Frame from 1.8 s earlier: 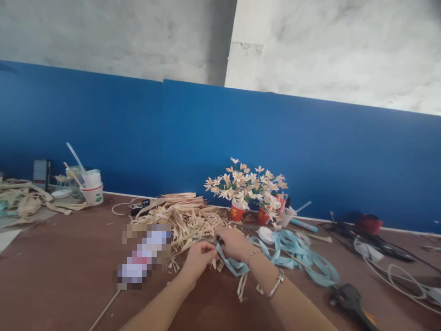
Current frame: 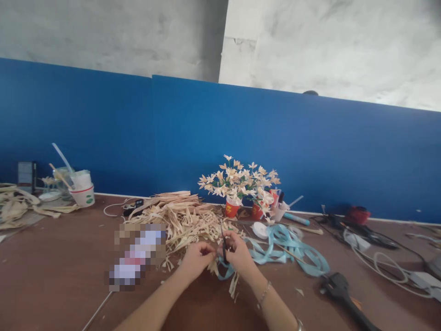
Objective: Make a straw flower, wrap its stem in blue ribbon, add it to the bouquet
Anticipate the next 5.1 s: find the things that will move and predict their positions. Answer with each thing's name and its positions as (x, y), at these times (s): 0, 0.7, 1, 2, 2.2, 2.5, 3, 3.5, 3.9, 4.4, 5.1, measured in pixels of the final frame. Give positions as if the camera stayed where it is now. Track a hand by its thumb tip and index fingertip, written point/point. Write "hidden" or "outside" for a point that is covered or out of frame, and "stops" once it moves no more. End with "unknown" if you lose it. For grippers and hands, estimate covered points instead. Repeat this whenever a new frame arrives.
black-handled scissors: (225, 246) (218, 255) (218, 258) (216, 260) (215, 259) (214, 258) (215, 257) (215, 258) (214, 254) (214, 254) (220, 249)
small straw flower: (214, 255) (200, 239) (200, 239) (208, 249) (208, 249) (207, 248) (208, 249) (206, 252) (204, 255) stops
short piece of blue ribbon: hidden (198, 226) (197, 227) (206, 236) (207, 237) (207, 236) (208, 238) (210, 240) stops
left hand: (217, 253)/(216, 257) (199, 230)/(199, 229) (198, 229)/(202, 228) (209, 239)/(206, 242) (209, 239)/(207, 241) (208, 238)/(207, 242) (209, 239)/(209, 242) (210, 242)/(211, 245) (210, 245)/(211, 245) (210, 245)/(212, 247) (210, 244)/(215, 244)
right hand: (217, 251)/(222, 239) (215, 264)/(214, 261) (215, 266)/(214, 263) (207, 264)/(211, 254) (209, 261)/(210, 252) (208, 261)/(211, 253) (209, 260)/(211, 251) (207, 264)/(210, 252) (208, 267)/(208, 256) (208, 264)/(209, 255) (214, 256)/(216, 246)

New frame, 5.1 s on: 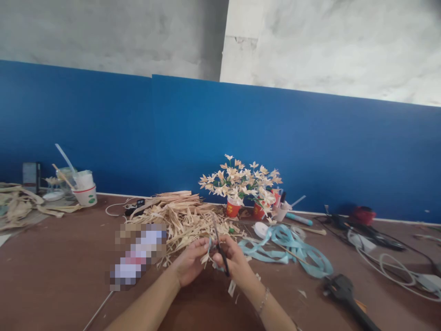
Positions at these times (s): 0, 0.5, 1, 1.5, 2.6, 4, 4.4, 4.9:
black-handled scissors: (220, 249) (226, 255) (223, 261) stops
small straw flower: (207, 257) (204, 235) (207, 239) (213, 244) (214, 244) (227, 238) (272, 218) (267, 219)
short piece of blue ribbon: (211, 244) (206, 244) (202, 245) (198, 245) (204, 245) hidden hidden hidden
left hand: (211, 244)/(215, 244) (206, 239)/(206, 242) (207, 247)/(209, 249) (204, 241)/(206, 234) (214, 243)/(213, 250) (217, 249)/(218, 248) (212, 244)/(213, 239) (210, 245)/(212, 240)
right hand: (214, 256)/(216, 246) (228, 263)/(227, 252) (223, 250)/(215, 241) (224, 244)/(223, 247) (214, 250)/(215, 259) (226, 242)/(226, 244) (271, 222)/(270, 223) (273, 242)/(269, 245)

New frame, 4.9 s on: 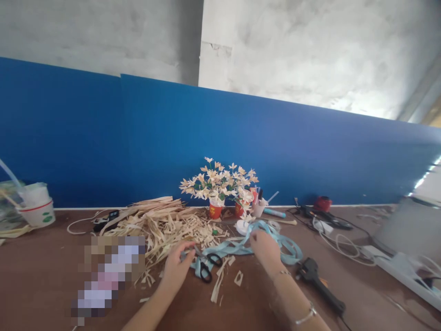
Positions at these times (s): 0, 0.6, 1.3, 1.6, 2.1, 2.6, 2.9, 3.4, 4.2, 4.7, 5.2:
small straw flower: hidden hidden hidden hidden hidden (217, 229) (217, 228) (208, 243) (185, 240) (192, 246) (194, 248)
left hand: (193, 251)/(195, 245) (194, 269)/(198, 268) (192, 262)/(199, 260) (192, 260)/(199, 258) (191, 256)/(198, 254) (191, 257)/(198, 255) (192, 257)/(198, 257) (206, 263)/(206, 249) (181, 240)/(186, 232) (189, 242)/(191, 241) (193, 247)/(193, 247)
right hand: (253, 237)/(250, 241) (250, 265)/(243, 265) (219, 242)/(219, 244) (219, 238)/(217, 240) (221, 234)/(217, 234) (222, 226)/(219, 227) (223, 223)/(221, 224) (210, 235)/(209, 237) (226, 230)/(221, 223) (253, 255)/(249, 254) (257, 268)/(258, 269)

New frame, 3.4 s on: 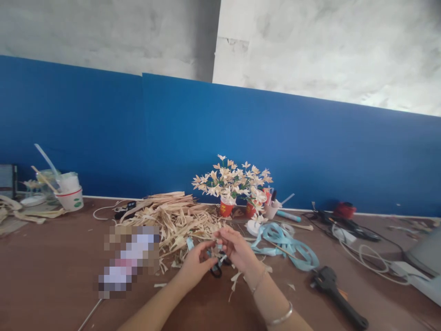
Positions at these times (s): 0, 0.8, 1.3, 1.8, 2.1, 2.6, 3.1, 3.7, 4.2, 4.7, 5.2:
small straw flower: (218, 239) (196, 235) (203, 241) (205, 243) (204, 243) (200, 238) stops
thin flower stem: hidden hidden hidden (257, 270) (250, 266) (218, 276) stops
left hand: (215, 259)/(216, 246) (192, 234)/(197, 227) (199, 237)/(201, 236) (204, 242)/(204, 242) (203, 241)/(202, 242) (200, 237)/(199, 239) (202, 238)/(200, 242) stops
right hand: (220, 232)/(219, 233) (236, 229)/(232, 222) (263, 257)/(259, 255) (267, 270)/(269, 272) (261, 261)/(259, 261) (212, 257)/(208, 256) (207, 270)/(202, 269) stops

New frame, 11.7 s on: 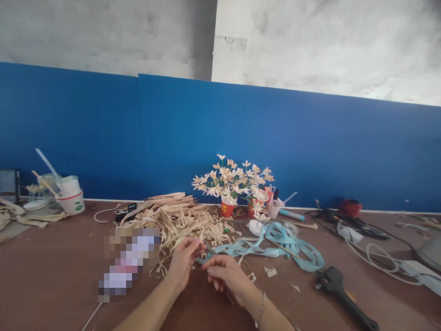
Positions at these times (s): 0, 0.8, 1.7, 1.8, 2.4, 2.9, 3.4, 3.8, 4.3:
small straw flower: (201, 238) (201, 238) (202, 239) (202, 239) (201, 239) (203, 240) (206, 243) (207, 245) (211, 248)
left hand: (202, 240)/(201, 244) (200, 240)/(200, 243) (203, 240)/(201, 244) (203, 240)/(202, 244) (202, 240)/(201, 245) (204, 241)/(203, 247) (205, 242)/(203, 238) (207, 244)/(207, 250) (213, 249)/(211, 252)
right hand: (207, 269)/(203, 269) (206, 267)/(203, 269) (205, 266)/(204, 268) (204, 266)/(204, 268) (206, 262)/(204, 265) (204, 262)/(207, 266) (207, 257)/(206, 260) (204, 260)/(206, 263) (207, 259)/(209, 265)

